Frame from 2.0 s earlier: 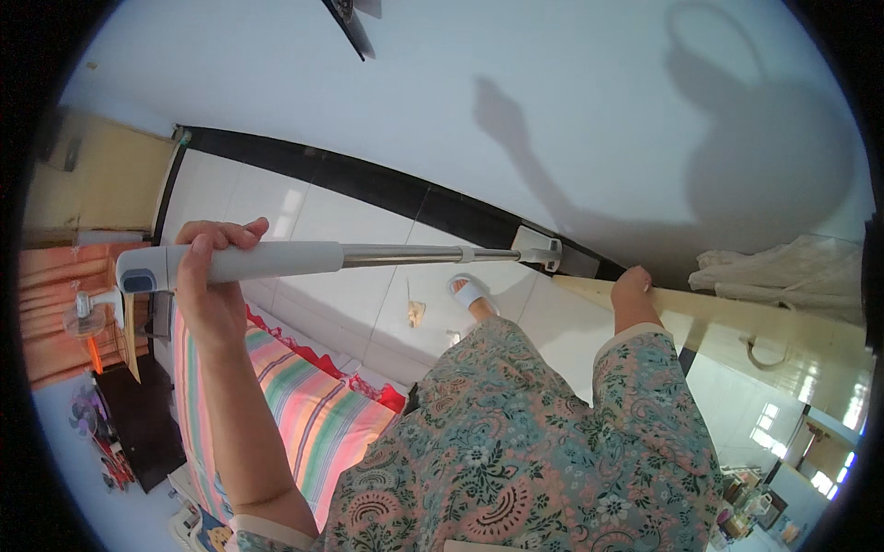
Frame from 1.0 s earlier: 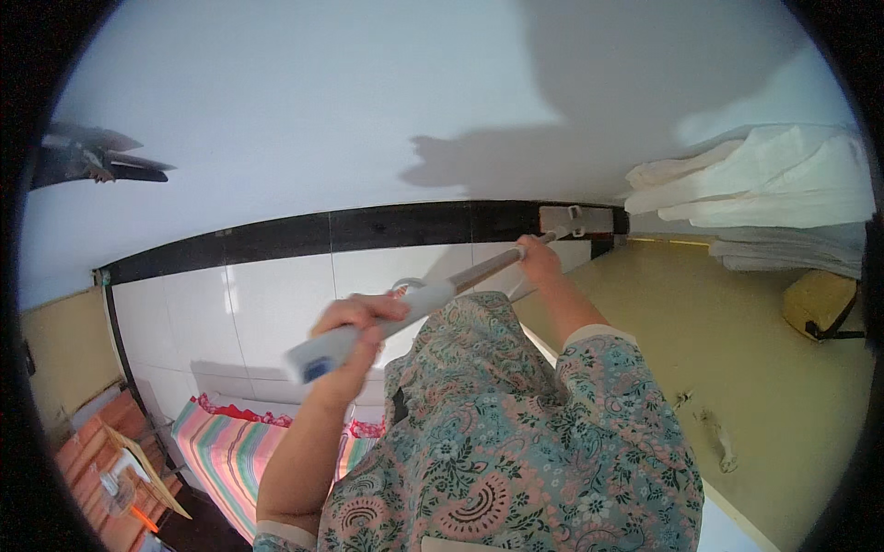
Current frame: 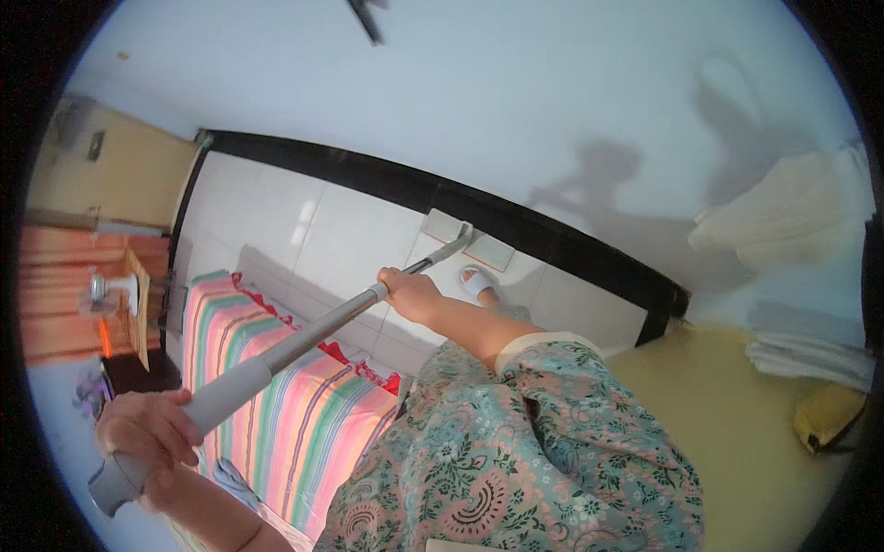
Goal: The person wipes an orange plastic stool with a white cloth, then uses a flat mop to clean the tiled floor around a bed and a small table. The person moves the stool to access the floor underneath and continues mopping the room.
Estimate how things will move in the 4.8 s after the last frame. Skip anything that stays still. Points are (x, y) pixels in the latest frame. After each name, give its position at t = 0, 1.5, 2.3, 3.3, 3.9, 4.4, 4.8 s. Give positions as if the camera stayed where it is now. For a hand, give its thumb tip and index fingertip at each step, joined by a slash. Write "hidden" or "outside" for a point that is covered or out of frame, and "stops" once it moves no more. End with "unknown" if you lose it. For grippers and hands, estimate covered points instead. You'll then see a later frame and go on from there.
flat mop with grey handle: (345, 312) (344, 208) (466, 245) (437, 227) (603, 269) (399, 262) (301, 325)
left hand: (180, 476)/(165, 457) (199, 287)/(183, 293) (308, 253)/(295, 274) (195, 256)/(189, 262) (589, 250)/(583, 245) (176, 411)/(161, 369) (169, 452)/(166, 470)
right hand: (385, 292)/(387, 284) (374, 215)/(373, 215) (499, 251)/(508, 255) (471, 250)/(474, 243) (613, 288)/(620, 275) (447, 260)/(450, 252) (347, 307)/(346, 297)

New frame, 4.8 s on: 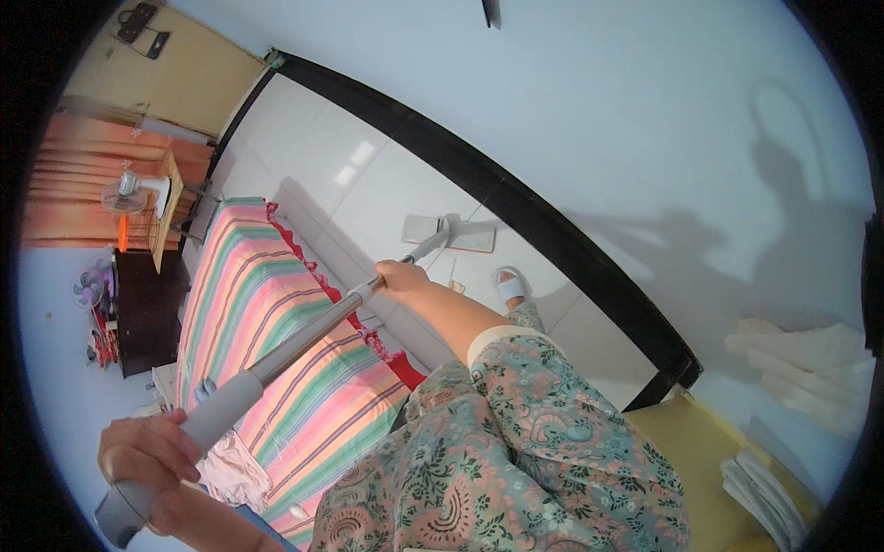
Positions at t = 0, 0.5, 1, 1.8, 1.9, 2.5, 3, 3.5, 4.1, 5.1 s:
flat mop with grey handle: (331, 316) (367, 404) (644, 475) (574, 527) (571, 529) outside outside (338, 548) outside (404, 538)
pale yellow door: (704, 483) (704, 483) (704, 483) outside outside hidden hidden (757, 538) stops
left hand: (178, 475)/(169, 479) (469, 427)/(440, 391) (617, 488)/(638, 464) (552, 539)/(580, 525) (551, 541)/(578, 526) outside outside (354, 549)/(342, 544) outside outside
right hand: (380, 289)/(382, 278) (588, 357)/(588, 353) outside outside outside outside outside (757, 509)/(772, 519) (516, 462)/(497, 450) (412, 462)/(404, 464)

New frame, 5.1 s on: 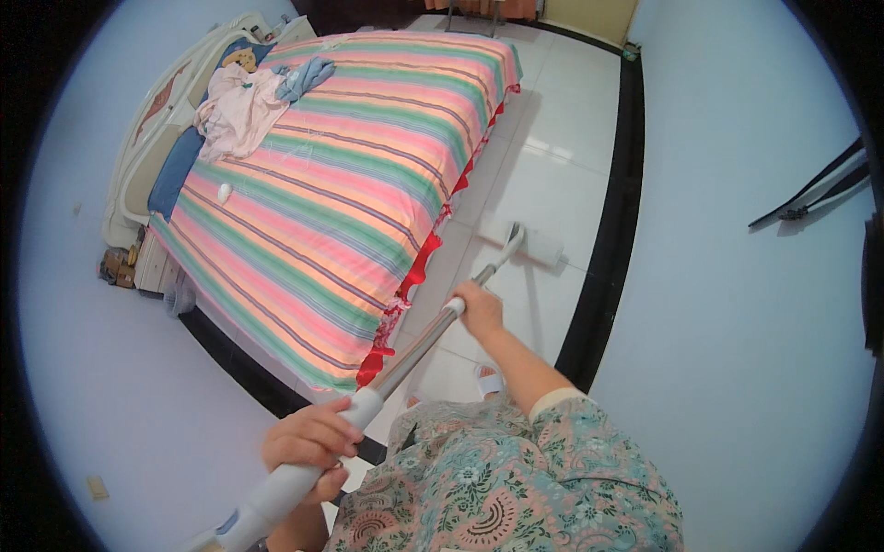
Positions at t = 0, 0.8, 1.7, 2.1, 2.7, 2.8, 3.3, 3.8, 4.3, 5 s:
flat mop with grey handle: (425, 339) (421, 351) (341, 534) (412, 385) (405, 377) (382, 413) (330, 517) (454, 413) (437, 455) outside
left hand: (347, 476)/(326, 467) (379, 452)/(373, 446) outside (351, 509)/(336, 498) (355, 484)/(349, 468) (329, 524)/(322, 511) outside (380, 518)/(377, 507) (369, 550)/(367, 540) outside
right hand: (453, 306)/(449, 299) (449, 318)/(444, 302) (388, 474)/(381, 468) (454, 331)/(445, 318) (443, 343)/(435, 322) (425, 376)/(414, 358) (364, 474)/(362, 469) (493, 369)/(487, 358) (478, 401)/(475, 389) (345, 536)/(345, 528)

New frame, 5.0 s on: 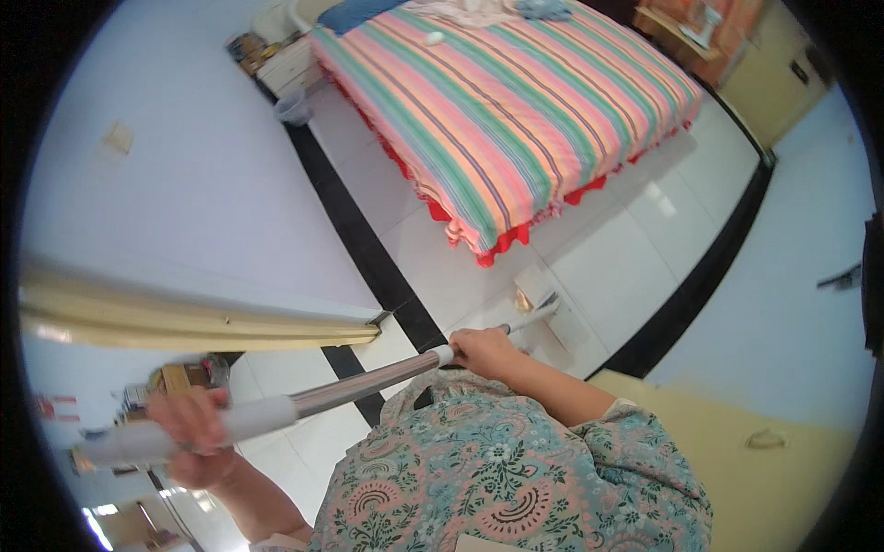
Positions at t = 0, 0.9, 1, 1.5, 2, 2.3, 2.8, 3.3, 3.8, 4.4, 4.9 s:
flat mop with grey handle: (394, 373) (275, 288) (257, 267) (251, 184) (248, 101) (244, 81) (254, 58) (256, 50) (244, 38) (248, 24) (248, 26)
left hand: (189, 468)/(182, 449) (191, 435)/(189, 436) (175, 397)/(164, 388) (176, 184)/(168, 200) (212, 76)/(205, 78) (214, 58)/(209, 59) (229, 41)/(228, 40) (236, 32)/(233, 33) (223, 20)/(222, 21) (229, 2)/(230, 3) (228, 4)/(228, 5)
right hand: (450, 364)/(456, 353) (323, 268)/(315, 263) (309, 249)/(302, 244) (296, 199)/(289, 194) (278, 128)/(273, 124) (271, 105)/(267, 102) (275, 77)/(272, 76) (275, 68)/(273, 68) (264, 56)/(263, 56) (264, 44)/(267, 45) (264, 46)/(266, 47)

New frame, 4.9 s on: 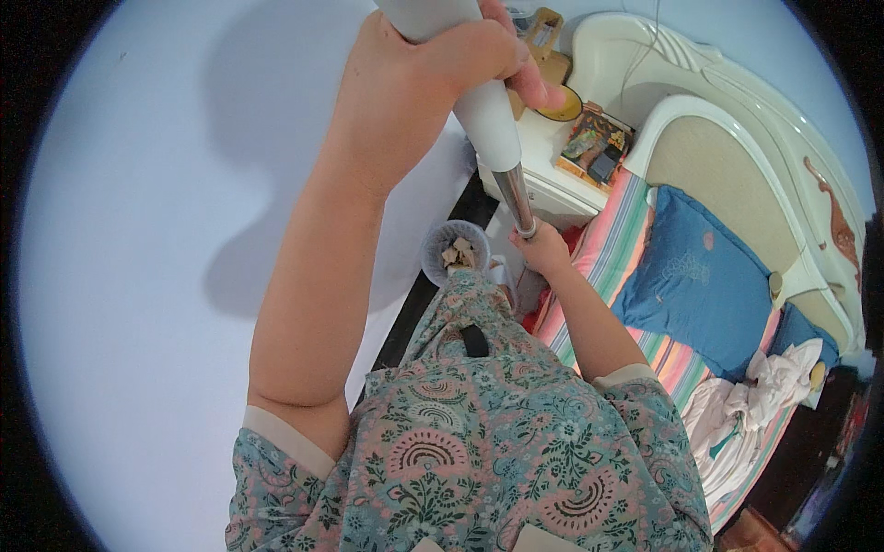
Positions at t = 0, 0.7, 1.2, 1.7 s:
flat mop with grey handle: (517, 201) (492, 215) (505, 222) (501, 221)
left hand: (508, 47)/(502, 49) (431, 84)/(434, 93) (471, 110)/(471, 111) (464, 106)/(461, 96)

